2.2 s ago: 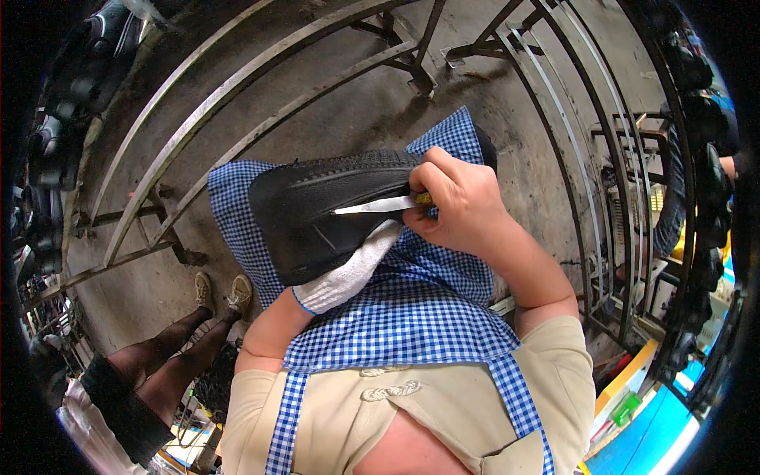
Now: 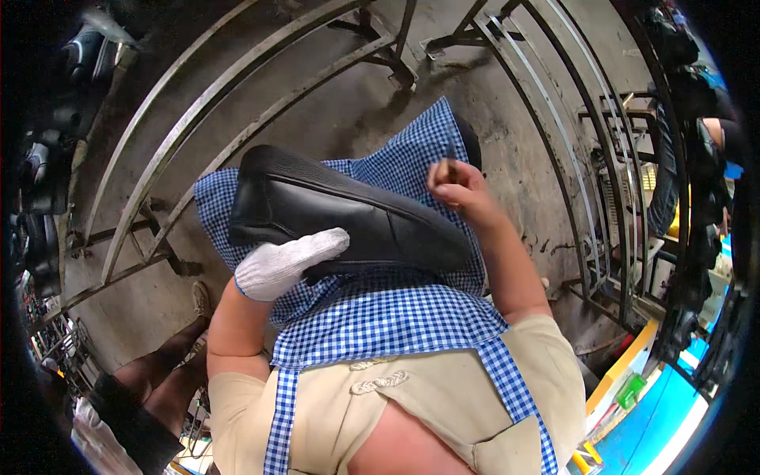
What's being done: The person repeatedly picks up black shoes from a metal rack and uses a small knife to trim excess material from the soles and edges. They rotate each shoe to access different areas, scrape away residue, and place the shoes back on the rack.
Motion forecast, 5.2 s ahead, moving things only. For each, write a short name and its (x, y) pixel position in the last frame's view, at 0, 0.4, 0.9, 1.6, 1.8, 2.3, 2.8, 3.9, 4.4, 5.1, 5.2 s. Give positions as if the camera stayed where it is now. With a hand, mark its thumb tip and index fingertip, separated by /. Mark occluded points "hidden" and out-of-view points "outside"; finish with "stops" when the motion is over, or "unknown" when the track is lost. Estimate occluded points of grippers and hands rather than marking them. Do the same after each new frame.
black leather shoe: (344, 220) (365, 177) (332, 84) hidden hidden hidden hidden hidden hidden hidden hidden
black leather shoe: hidden hidden hidden hidden outside outside (332, 171) (305, 182) (296, 186) (323, 191) (321, 193)
small knife with yellow handle: (449, 173) (488, 136) (423, 187) outside outside outside hidden (414, 178) (367, 229) (394, 244) (398, 239)
left hand: (323, 258)/(337, 228) (337, 228)/(343, 203) (294, 151)/(344, 128) unknown
right hand: (441, 193)/(439, 187) (434, 167)/(454, 120) (390, 205)/(430, 128) outside outside (360, 30)/outside (393, 180)/(391, 105) (394, 177)/(379, 153) (393, 187)/(385, 173) (410, 218)/(407, 193) (416, 222)/(415, 199)

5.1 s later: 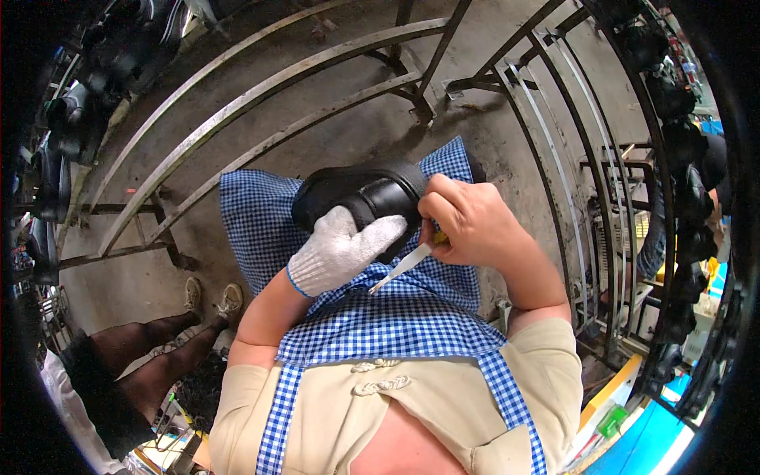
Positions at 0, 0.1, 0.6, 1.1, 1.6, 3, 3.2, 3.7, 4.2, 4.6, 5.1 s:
black leather shoe: (359, 202) (356, 203) (367, 190) (355, 175) (328, 201) (355, 26) outside outside stops
black leather shoe: outside outside outside outside outside outside outside (268, 33) (339, 182) (331, 245) (341, 266)
small knife with yellow handle: (413, 258) (415, 255) (454, 197) (468, 184) (483, 171) hidden outside (416, 32) (428, 118) (435, 191) (400, 262)
left hand: (388, 238)/(399, 220) (390, 246)/(399, 228) (378, 216)/(385, 195) (356, 255)/(353, 183) (342, 187)/(313, 115) (325, 142)/(295, 98) outside (345, 118)/(322, 117) (273, 143)/(259, 107) (352, 233)/(354, 169) (389, 254)/(397, 202)
right hand: (428, 237)/(432, 214) (432, 242)/(435, 221) (432, 203)/(439, 204) (458, 201)/(407, 180) (446, 179)/(444, 174) (359, 131)/(399, 57) outside (346, 103)/(298, 124) (398, 226)/(361, 220) (401, 198)/(394, 178) (436, 244)/(426, 225)

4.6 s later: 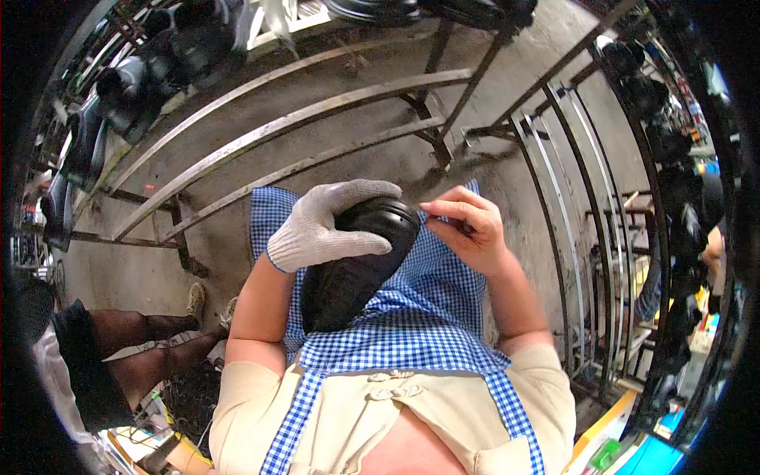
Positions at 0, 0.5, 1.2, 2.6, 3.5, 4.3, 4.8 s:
black leather shoe: (356, 264) (363, 284) (378, 281) (383, 224) (375, 215) (350, 98) (389, 222)
small knife with yellow handle: (457, 223) (422, 282) (462, 251) (430, 199) (434, 225) hidden hidden
left hand: (385, 251)/(392, 197) (414, 274)/(424, 231) (413, 274)/(422, 234) (382, 210)/(391, 200) (419, 233)/(418, 214) (285, 73)/(298, 69) (381, 258)/(394, 247)
right hand: (427, 227)/(424, 208) (454, 269)/(448, 251) (447, 265)/(450, 252) (400, 246)/(417, 175) (430, 233)/(430, 216) (382, 215)/(413, 170) (427, 275)/(447, 194)

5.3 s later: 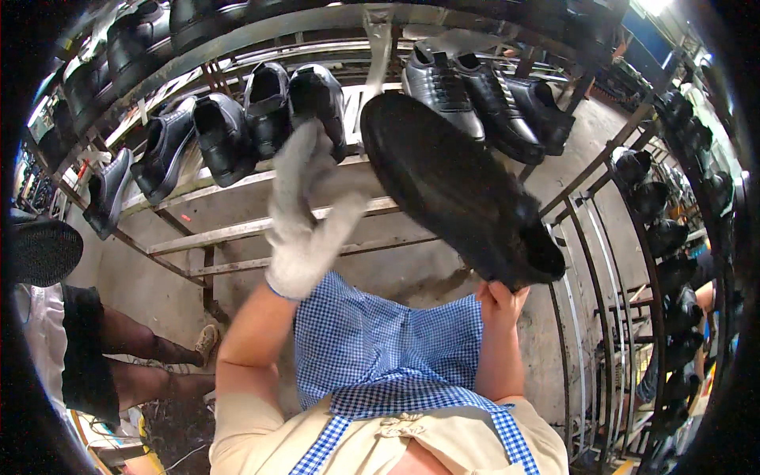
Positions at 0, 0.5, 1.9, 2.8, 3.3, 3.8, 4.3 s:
black leather shoe: (461, 192) (451, 304) (379, 127) (387, 128) stops
black leather shoe: (317, 107) (317, 107) (317, 107) (339, 188) (404, 305) (394, 292) (396, 304)
small knife with yellow handle: hidden (510, 346) (418, 166) (407, 282) (461, 307) (435, 331) (451, 334)
left hand: (362, 194)/(320, 136) (443, 293)/(427, 245) (385, 178)/(354, 148) (344, 247)/(324, 221) (399, 300)/(419, 288) (430, 313)/(432, 304) (438, 326)/(440, 319)
right hand: (486, 286)/(507, 252) (459, 365)/(492, 332) (394, 173)/(417, 132) (365, 304)/(394, 235) (422, 322)/(434, 272) (454, 314)/(450, 296) (455, 327)/(458, 311)

